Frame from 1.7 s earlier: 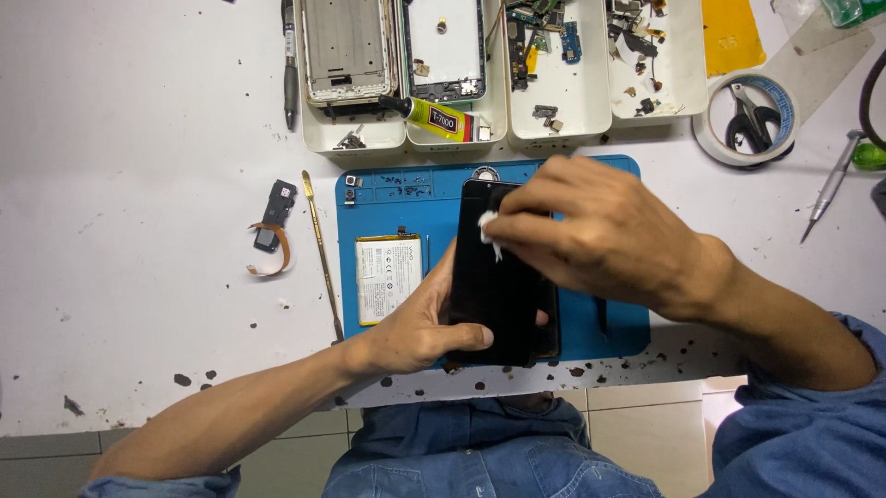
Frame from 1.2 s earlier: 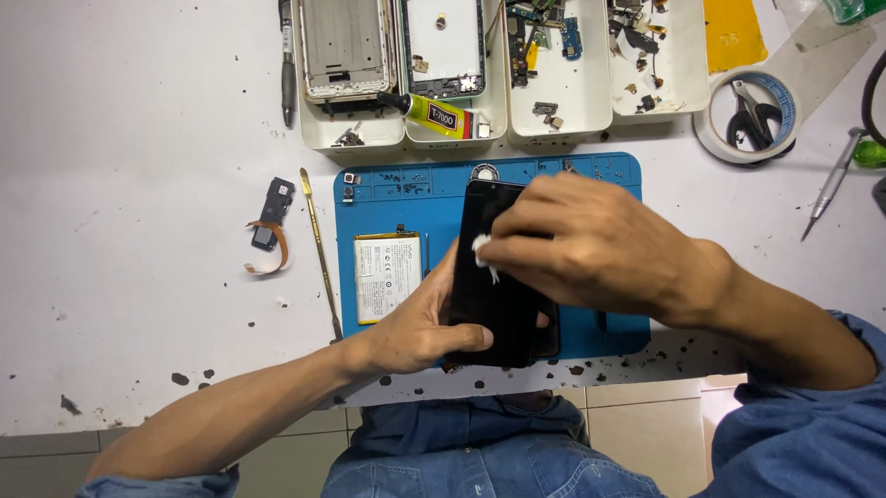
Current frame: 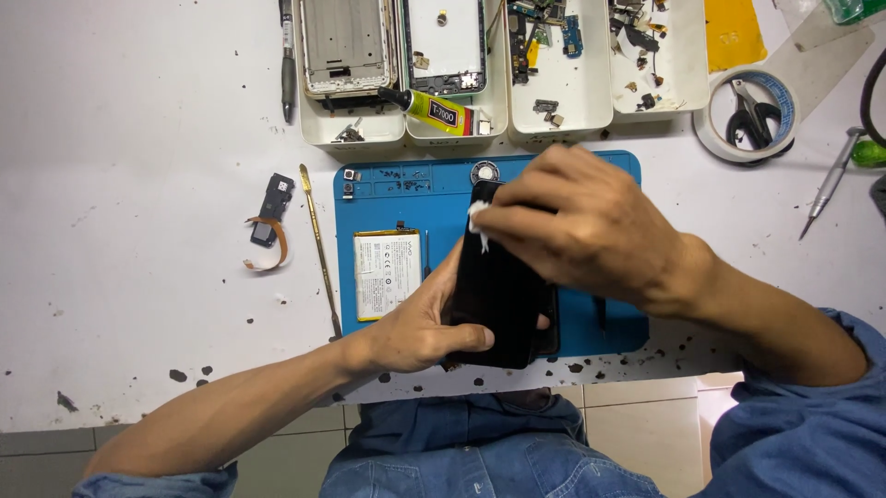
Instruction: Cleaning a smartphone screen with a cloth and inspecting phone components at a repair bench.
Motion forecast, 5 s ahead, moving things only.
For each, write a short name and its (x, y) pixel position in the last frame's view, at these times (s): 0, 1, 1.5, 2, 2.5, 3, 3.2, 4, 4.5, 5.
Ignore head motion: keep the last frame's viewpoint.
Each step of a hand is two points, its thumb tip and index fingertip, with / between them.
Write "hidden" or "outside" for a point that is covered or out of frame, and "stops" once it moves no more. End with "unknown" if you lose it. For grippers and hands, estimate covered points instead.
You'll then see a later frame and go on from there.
small white cleaning cloth: (478, 217) (469, 227) (472, 213) (469, 223) (486, 201) stops
right hand: (487, 224)/(477, 214) (480, 238)/(469, 223) (475, 223)/(475, 207) (479, 232)/(470, 220) (489, 210)/(488, 196) (502, 207)/(489, 191) (501, 206)/(498, 193) (502, 207)/(498, 193) (495, 203)/(493, 194) (494, 206)/(490, 194)

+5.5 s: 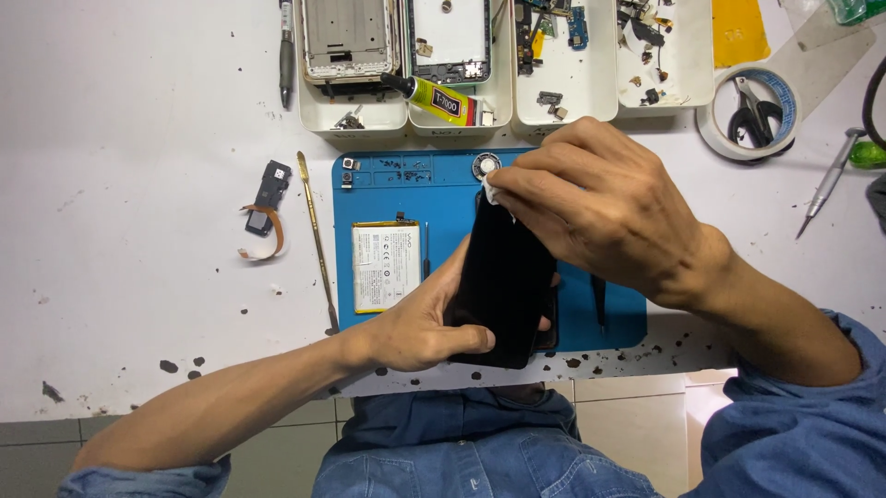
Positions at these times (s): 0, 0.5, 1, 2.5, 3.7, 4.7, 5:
black smartphone screen: (505, 278) (504, 279) (502, 272) (495, 261) stops
small white cleaning cloth: (493, 190) (494, 189) (505, 190) (558, 178) (538, 191) (539, 181) (539, 189)
left hand: (499, 334)/(520, 230) (496, 336)/(522, 236) (495, 333)/(515, 227) (492, 324)/(505, 223) (491, 323)/(504, 218) (491, 327)/(504, 222) (491, 327)/(507, 225)
right hand: (490, 192)/(494, 175) (497, 193)/(500, 188) (505, 198)/(507, 184) (565, 188)/(564, 170) (551, 207)/(546, 187) (545, 181)/(547, 166) (543, 200)/(545, 177)

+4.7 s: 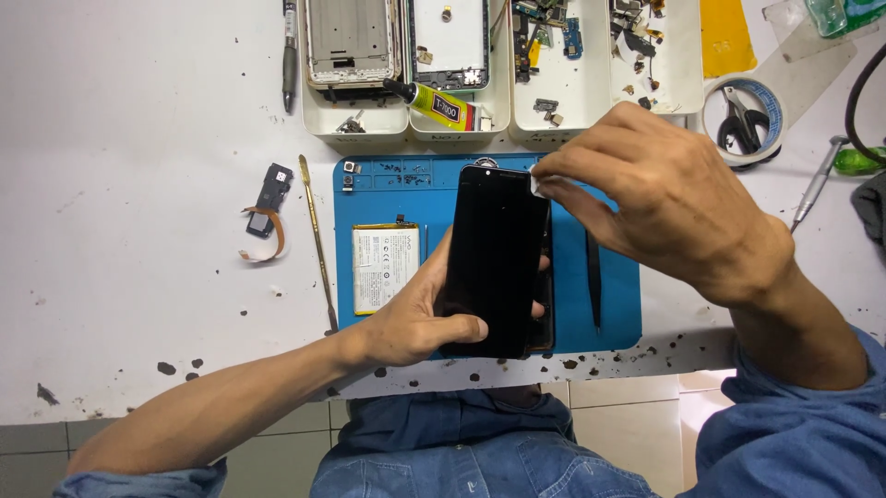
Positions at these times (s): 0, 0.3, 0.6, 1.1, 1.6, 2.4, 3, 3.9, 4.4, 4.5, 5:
small white cleaning cloth: (537, 184) (536, 192) (527, 224) (539, 197) (529, 206) (540, 188) (519, 214) (490, 191) (470, 213) (456, 256) (467, 242)
left hand: (490, 326)/(503, 224) (491, 327)/(505, 227) (492, 329)/(497, 212) (491, 327)/(506, 230) (492, 328)/(508, 228) (492, 328)/(504, 221) (492, 330)/(511, 231) (493, 332)/(505, 220) (465, 270)/(504, 214) (435, 237)/(494, 234) (430, 240)/(484, 213)
right hand: (543, 185)/(544, 169) (540, 202)/(542, 180) (535, 236)/(527, 199) (545, 212)/(543, 173) (535, 217)/(533, 177) (543, 193)/(546, 176) (525, 224)/(524, 205) (492, 191)/(493, 177) (471, 223)/(470, 204) (466, 269)/(456, 252) (477, 253)/(469, 236)

